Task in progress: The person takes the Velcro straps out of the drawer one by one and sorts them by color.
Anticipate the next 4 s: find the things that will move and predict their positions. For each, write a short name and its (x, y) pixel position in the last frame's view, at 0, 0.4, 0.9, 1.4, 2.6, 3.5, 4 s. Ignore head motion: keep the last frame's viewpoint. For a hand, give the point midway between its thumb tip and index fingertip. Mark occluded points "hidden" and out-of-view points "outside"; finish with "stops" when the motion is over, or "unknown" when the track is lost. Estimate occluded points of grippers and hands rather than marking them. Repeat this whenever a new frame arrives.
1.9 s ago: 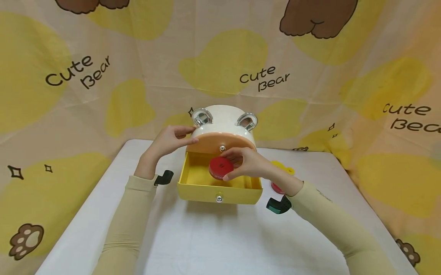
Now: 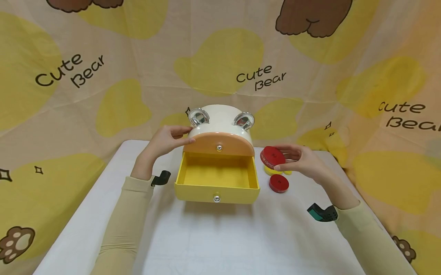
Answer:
red Velcro roll: (273, 158) (284, 159) (297, 163) (302, 169) (300, 182) (296, 183) (296, 183)
right hand: (272, 157) (285, 158) (296, 162) (301, 169) (299, 181) (295, 183) (295, 183)

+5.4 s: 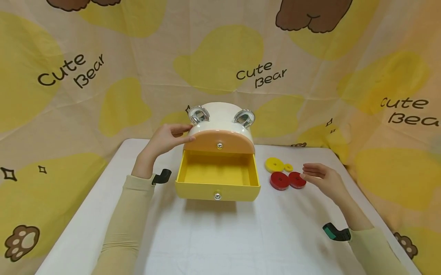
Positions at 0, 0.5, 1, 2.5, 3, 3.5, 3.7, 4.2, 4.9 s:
yellow drawer: (218, 181) (218, 181) (218, 181) (218, 181) (219, 179) (219, 173) (219, 170) (219, 165) (219, 161)
right hand: (301, 170) (287, 174) (268, 183) (215, 205) (215, 198) (215, 187) (215, 183) (215, 175) (215, 167)

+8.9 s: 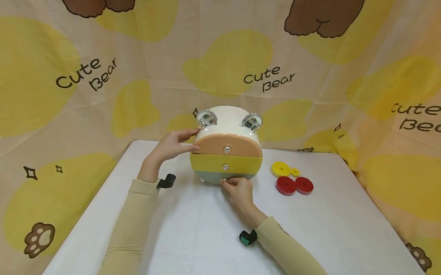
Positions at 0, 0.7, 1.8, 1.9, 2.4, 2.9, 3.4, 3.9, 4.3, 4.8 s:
pale green drawer: (223, 178) (223, 180) (224, 183) (224, 184) (225, 187) (225, 191) (226, 194) stops
right hand: (220, 184) (220, 185) (219, 192) (219, 193) (220, 201) (220, 211) (220, 216) (220, 220) (220, 221) (224, 221)

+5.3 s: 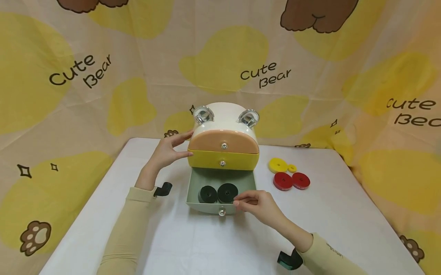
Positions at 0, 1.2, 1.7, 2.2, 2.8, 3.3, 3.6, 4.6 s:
large dark green Velcro roll: (227, 193) (227, 193) (227, 193) (224, 193) (224, 193) (228, 191) (231, 189) (243, 184)
right hand: (232, 204) (224, 185) (222, 189) (221, 191) (222, 194) (224, 191) (226, 187) (239, 183)

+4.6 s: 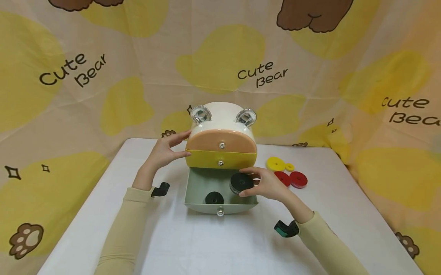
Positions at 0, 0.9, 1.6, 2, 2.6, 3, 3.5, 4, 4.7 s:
large dark green Velcro roll: (242, 183) (273, 187) (285, 197) (285, 199) stops
right hand: (237, 183) (269, 186) (279, 195) (280, 196) (282, 198) (282, 198) (285, 190) (277, 178) (243, 181)

